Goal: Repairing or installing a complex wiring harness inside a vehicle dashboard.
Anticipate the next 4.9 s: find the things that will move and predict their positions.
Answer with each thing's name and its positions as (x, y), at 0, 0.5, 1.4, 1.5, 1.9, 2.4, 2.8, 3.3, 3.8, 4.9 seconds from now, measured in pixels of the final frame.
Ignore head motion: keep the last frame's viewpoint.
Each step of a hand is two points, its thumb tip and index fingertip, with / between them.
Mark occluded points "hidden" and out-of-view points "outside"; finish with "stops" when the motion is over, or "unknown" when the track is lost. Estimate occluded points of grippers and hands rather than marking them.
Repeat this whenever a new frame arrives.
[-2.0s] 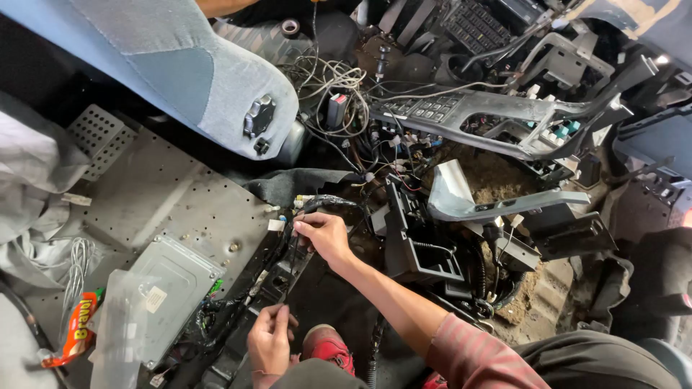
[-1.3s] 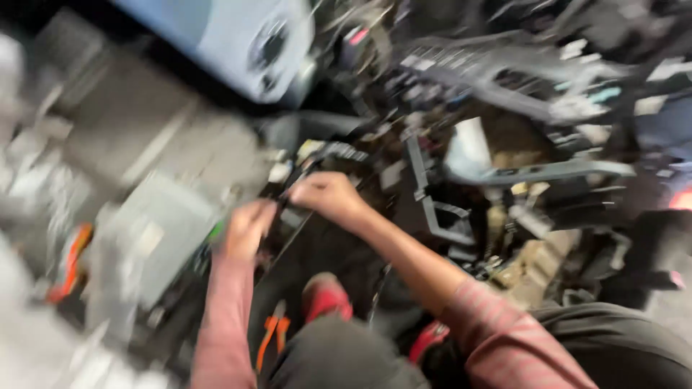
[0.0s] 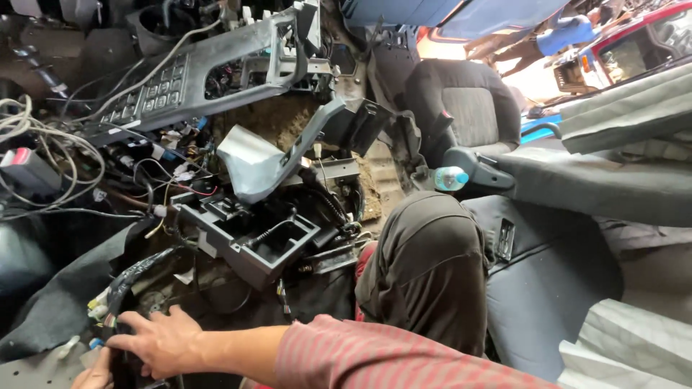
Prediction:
black wiring harness with white, yellow and blue connectors: (114, 294) (93, 294) (94, 326) (94, 327) (89, 333) (88, 333) (76, 335) (60, 345) (75, 342) (81, 336)
thin black wire: hidden hidden (91, 373) (90, 374) (88, 368) (92, 350) (81, 360) (63, 382) (75, 376) (84, 371)
left hand: (107, 350)/(117, 353) (91, 363)/(102, 330) outside/(79, 381) outside/(77, 375) (60, 370)/(63, 358) (63, 362)/(60, 351) (46, 368)/(47, 359) (64, 381)/(41, 379) (72, 378)/(52, 378) (82, 373)/(51, 383)
right hand: (149, 378)/(108, 344) (136, 356)/(112, 324) (97, 357)/(95, 349) (96, 358)/(91, 351) (92, 362)/(85, 356) (87, 332)/(94, 316) (81, 350)/(79, 342) (79, 376)/(61, 378) (84, 380)/(72, 376) (87, 379)/(78, 375)

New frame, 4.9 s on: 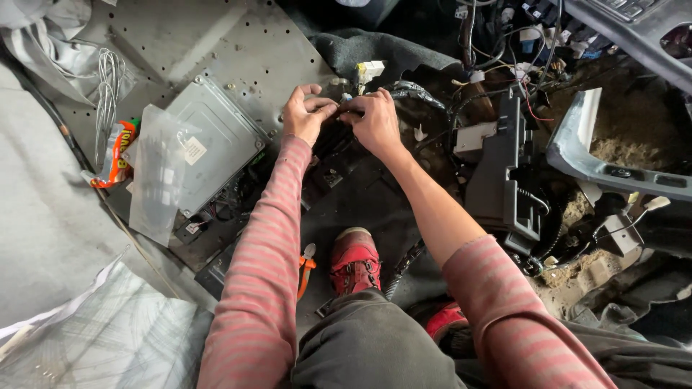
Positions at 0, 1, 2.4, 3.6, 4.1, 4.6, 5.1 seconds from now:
left hand: (332, 107)/(319, 90) (328, 112)/(321, 90) (337, 119)/(332, 115) (354, 111)/(350, 120) (321, 92)/(324, 109) (330, 97)/(334, 116) (326, 109)/(330, 128)
right hand: (342, 117)/(342, 109) (332, 122)/(338, 107) (343, 126)/(347, 116) (350, 119)/(351, 117) (349, 128)/(353, 119) (347, 121)/(348, 118) (351, 136)/(357, 136)

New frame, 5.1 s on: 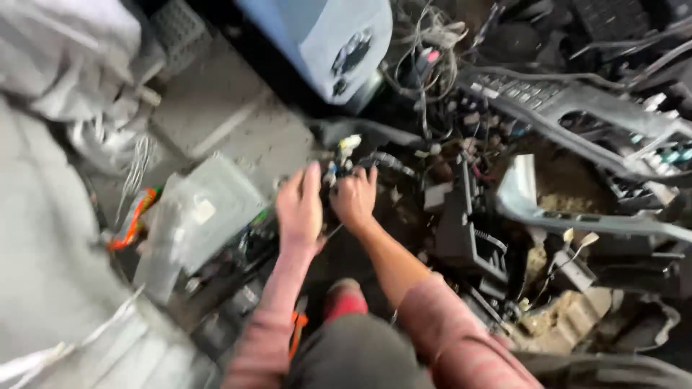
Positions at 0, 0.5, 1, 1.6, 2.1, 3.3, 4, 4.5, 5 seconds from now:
black wiring harness with white, yellow and blue connectors: (343, 159) (339, 171) (331, 168) (338, 170) (349, 172) stops
left hand: (313, 169)/(316, 183) (304, 306)/(303, 297) (202, 277)/(198, 280) (222, 289)/(213, 282) (221, 288)/(210, 281) (225, 281)/(216, 275) stops
right hand: (334, 193)/(339, 193) (327, 198)/(334, 194) (320, 195)/(327, 192) (329, 199)/(334, 190) (356, 223)/(353, 203) (352, 239)/(337, 206) stops

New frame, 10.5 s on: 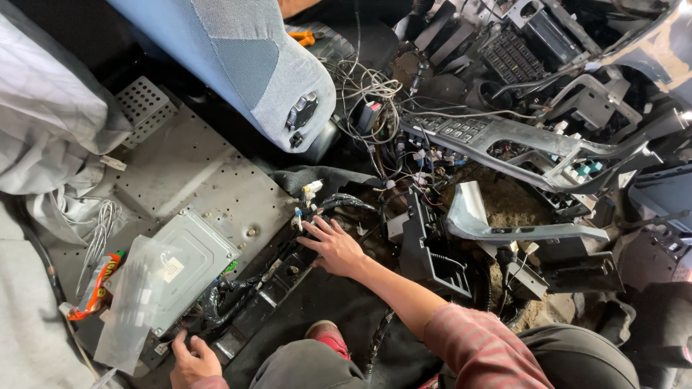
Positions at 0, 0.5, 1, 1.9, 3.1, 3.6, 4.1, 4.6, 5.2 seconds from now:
left hand: (196, 337)/(185, 333) (195, 338)/(185, 333) (195, 338)/(185, 333) (192, 337)/(181, 333) (277, 225)/(277, 218) (291, 216)/(284, 213) (289, 218)/(285, 220) (311, 208)/(300, 207) (309, 211)/(300, 200)

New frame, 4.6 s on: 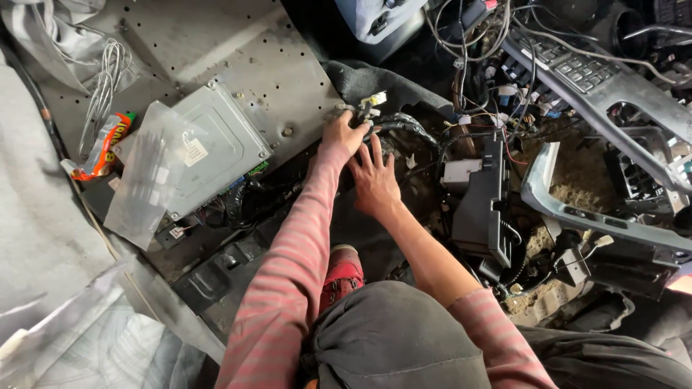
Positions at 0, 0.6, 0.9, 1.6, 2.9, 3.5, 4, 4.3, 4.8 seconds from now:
black wiring harness with white, yellow and blue connectors: (364, 115) (367, 116) (368, 120) (349, 129) (348, 117) (341, 127) (360, 109) (375, 120) (375, 119)
left hand: (367, 126)/(354, 121) (368, 131)/(359, 114) (382, 133)/(362, 116) (348, 142)/(348, 128) (339, 84)/(336, 84) (309, 140)/(296, 119) (365, 115)/(352, 99) (372, 116)/(371, 108) (367, 120)/(363, 124)

